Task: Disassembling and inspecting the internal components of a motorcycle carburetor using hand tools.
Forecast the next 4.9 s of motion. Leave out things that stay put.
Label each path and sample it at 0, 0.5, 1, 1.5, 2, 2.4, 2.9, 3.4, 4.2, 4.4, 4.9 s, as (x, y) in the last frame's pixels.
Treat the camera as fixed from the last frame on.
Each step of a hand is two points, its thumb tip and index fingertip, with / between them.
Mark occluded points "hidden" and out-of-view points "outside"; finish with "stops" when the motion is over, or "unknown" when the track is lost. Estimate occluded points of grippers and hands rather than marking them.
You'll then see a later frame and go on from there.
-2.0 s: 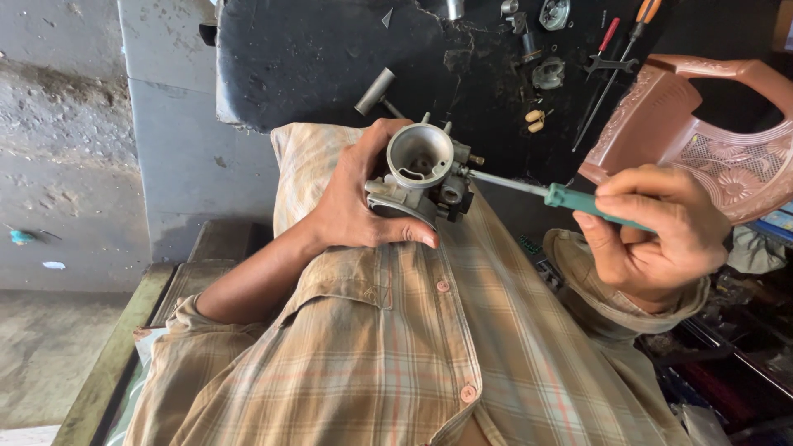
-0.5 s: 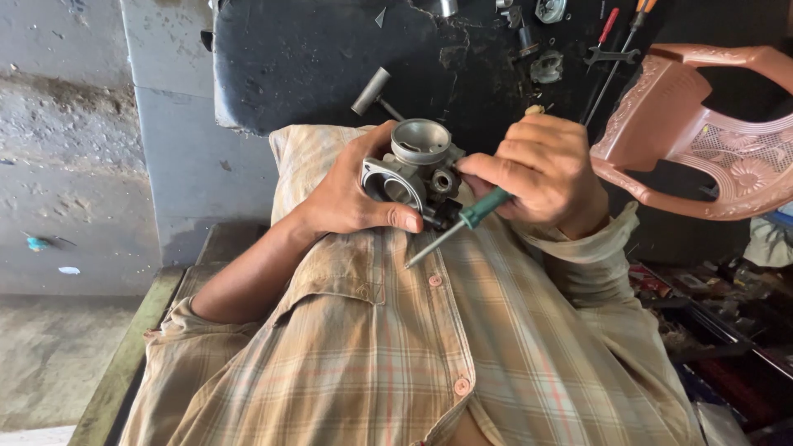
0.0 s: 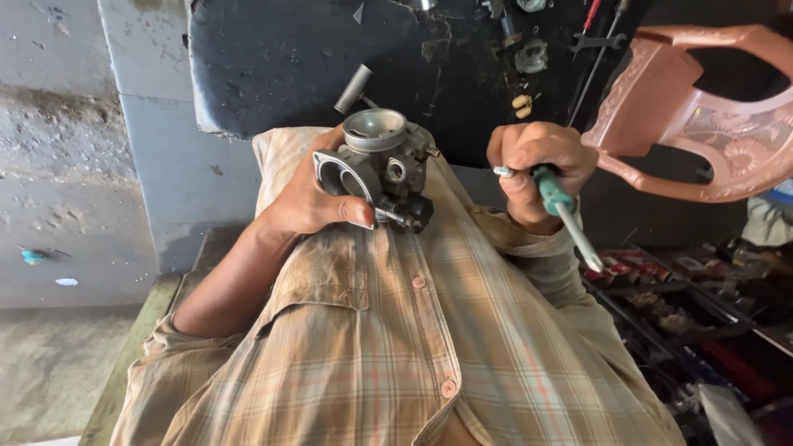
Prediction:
metal carburetor body: (374, 171) (376, 167) (356, 140) (342, 137) (351, 149) (342, 149) (345, 148) (344, 147) (353, 151) stops
green-handled screwdriver: (564, 211) (572, 121) (425, 42) (466, 44) (459, 174) (460, 170) (461, 155) (449, 156) (458, 161) stops
small silver screw: (503, 171) (507, 120) (451, 93) (409, 73) (378, 58) stops
small metal valve cover with gasket: (400, 172) (399, 167) (370, 131) (352, 121) (376, 144) (369, 146) (379, 147) (374, 140) (382, 144) stops
left hand: (364, 225)/(389, 128) (363, 214)/(388, 131) (338, 170)/(366, 111) (316, 153)/(360, 119) (348, 195)/(359, 107) (344, 201)/(354, 106) (371, 203)/(349, 113) (364, 190)/(349, 111) (364, 189)/(366, 114) stops
right hand: (506, 177)/(515, 156) (504, 132)/(509, 110) (418, 50)/(422, 44) (481, 56)/(471, 48) (468, 182)/(478, 159) (471, 177)/(478, 155) (470, 138)/(475, 141) (456, 161)/(468, 140) (476, 162)/(483, 145) (473, 169)/(479, 147) (485, 172)/(485, 140)

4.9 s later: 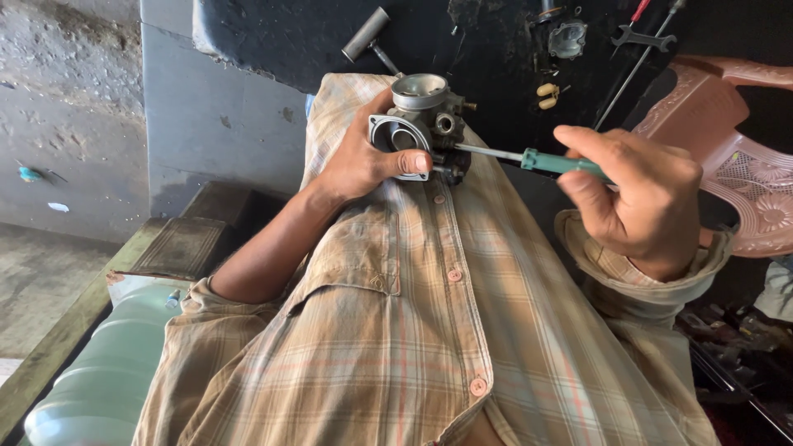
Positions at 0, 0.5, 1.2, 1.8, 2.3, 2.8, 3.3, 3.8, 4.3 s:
metal carburetor body: (418, 128) (419, 129) (419, 128) (421, 130) (428, 134) (410, 118) (403, 125) (392, 133) (399, 137)
green-handled screwdriver: (533, 159) (537, 161) (526, 152) (471, 188) (470, 193) (541, 184) (571, 111) (507, 36) (499, 37)
small silver screw: hidden hidden hidden hidden hidden (496, 154) (512, 92) (468, 35) hidden
small metal valve cover with gasket: (449, 125) (452, 126) (450, 120) (452, 123) (461, 132) (443, 114) (423, 110) (408, 130) (409, 134)
left hand: (426, 169)/(429, 94) (428, 171)/(433, 96) (424, 162)/(432, 96) (432, 164)/(434, 101) (443, 176)/(433, 107) (421, 165)/(425, 81) (380, 152)/(416, 106) (358, 156)/(424, 112) (327, 155)/(378, 146)
right hand: (559, 172)/(567, 138) (561, 171)/(573, 143) (543, 154)/(546, 130) (465, 155)/(464, 141) (467, 159)/(474, 145) (503, 158)/(508, 144) (521, 102)/(519, 87) (475, 40)/(473, 40) (479, 38)/(476, 37)

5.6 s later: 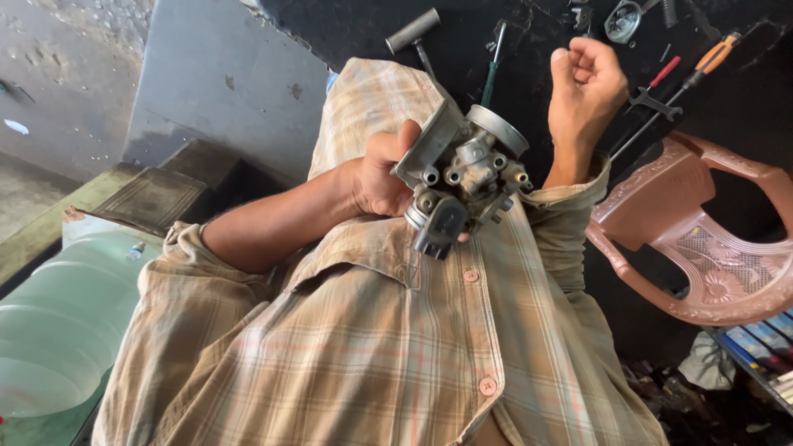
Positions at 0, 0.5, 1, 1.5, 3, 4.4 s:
metal carburetor body: (461, 171) (484, 201) (481, 211) (478, 215) (482, 219) (496, 225)
small metal valve cover with gasket: (477, 170) (519, 206) (516, 232) (512, 237) (546, 247) (599, 272)
left hand: (402, 131)/(459, 171) (480, 193)/(494, 202) (495, 207)/(498, 216) (493, 206)/(493, 217) (501, 210)/(490, 221) (490, 217)/(528, 219)
right hand: (559, 52)/(571, 45) (557, 214)/(564, 173) (499, 254)/(511, 222) (503, 243)/(517, 220) (535, 258)/(555, 232) (597, 291)/(626, 247)

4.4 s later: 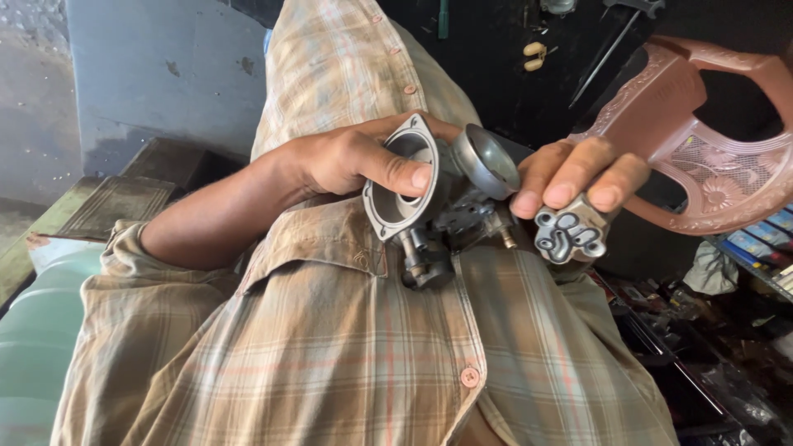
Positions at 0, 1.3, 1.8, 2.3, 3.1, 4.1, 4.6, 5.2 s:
metal carburetor body: (440, 198) (434, 192) (414, 185) (422, 185) (449, 177) hidden hidden outside
small metal valve cover with gasket: (570, 232) (567, 210) (541, 197) (545, 195) (623, 247) (634, 87) (629, 95) (625, 121)
left hand: (421, 194)/(483, 180) (406, 162)/(451, 170) (385, 139)/(433, 154) (400, 140)/(444, 160) (419, 112)/(468, 137) unknown
right hand: (572, 252)/(597, 200) (558, 226)/(591, 166) (532, 219)/(565, 155) (521, 214)/(565, 151) (605, 270)/(681, 198) (606, 118)/(652, 55) (604, 125)/(652, 58) (607, 147)/(650, 85)

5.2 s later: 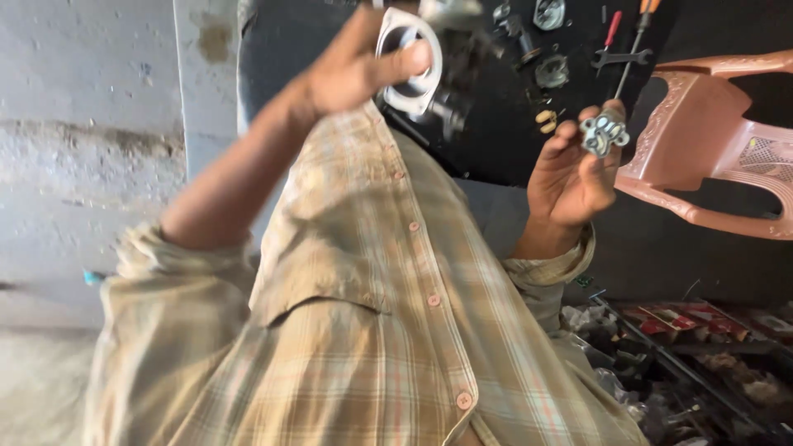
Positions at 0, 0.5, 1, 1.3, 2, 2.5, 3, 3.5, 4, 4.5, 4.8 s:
metal carburetor body: (434, 62) (466, 191) (483, 217) (484, 225) (500, 213) (489, 208) (475, 199) (439, 191) (443, 200) (436, 203) (428, 202)
small metal valve cover with gasket: (603, 134) (606, 136) (601, 140) (600, 140) (585, 125) (579, 134) (601, 157) (597, 176) (588, 192) (573, 191) (570, 182)
left hand: (434, 68)/(434, 47) (419, 163)/(476, 161) (441, 207)/(506, 198) (441, 214)/(500, 210) (462, 217)/(524, 172) (452, 175)/(504, 184) (435, 154)/(477, 182) (401, 162)/(469, 163) (408, 178)/(472, 165) (393, 183)/(468, 175) (393, 215)/(430, 193)
right hand: (593, 158)/(617, 101) (598, 163)/(611, 108) (591, 166)/(605, 113) (588, 166)/(602, 114) (578, 153)/(604, 94) (563, 155)/(595, 112) (587, 178)/(637, 126) (577, 197)/(643, 146) (584, 214)/(636, 155) (568, 213)/(611, 154) (569, 213)/(599, 143)

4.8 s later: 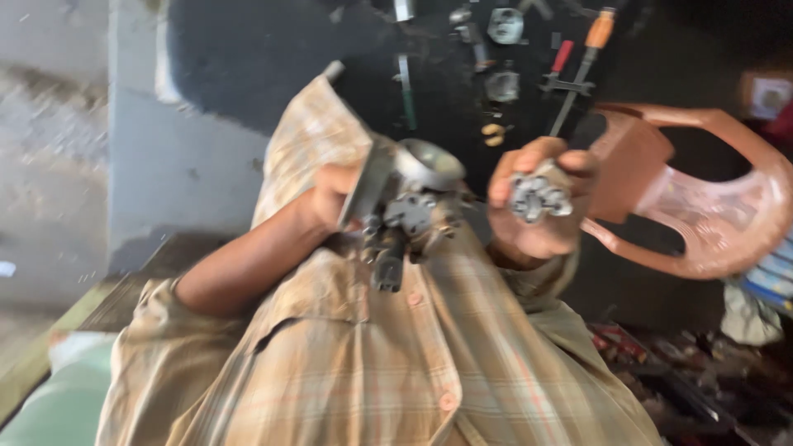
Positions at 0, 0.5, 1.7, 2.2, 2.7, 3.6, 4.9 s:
metal carburetor body: (401, 208) (399, 209) (335, 86) (304, 55) (324, 77) (298, 60) (347, 34)
small metal valve cover with gasket: (540, 195) (518, 167) (479, 129) (466, 118) (439, 120) (410, 113) (456, 110)
left hand: (366, 222)/(403, 199) (377, 161)/(421, 185) (314, 69)/(340, 79) (279, 69)/(296, 90) (324, 49)/(294, 58) (309, 85)/(277, 43) (447, 141)/(462, 80)
right hand: (539, 224)/(569, 160) (519, 192)/(538, 132) (489, 158)/(492, 93) (473, 138)/(477, 90) (449, 137)/(446, 88) (421, 126)/(413, 86) (568, 74)/(580, 73)

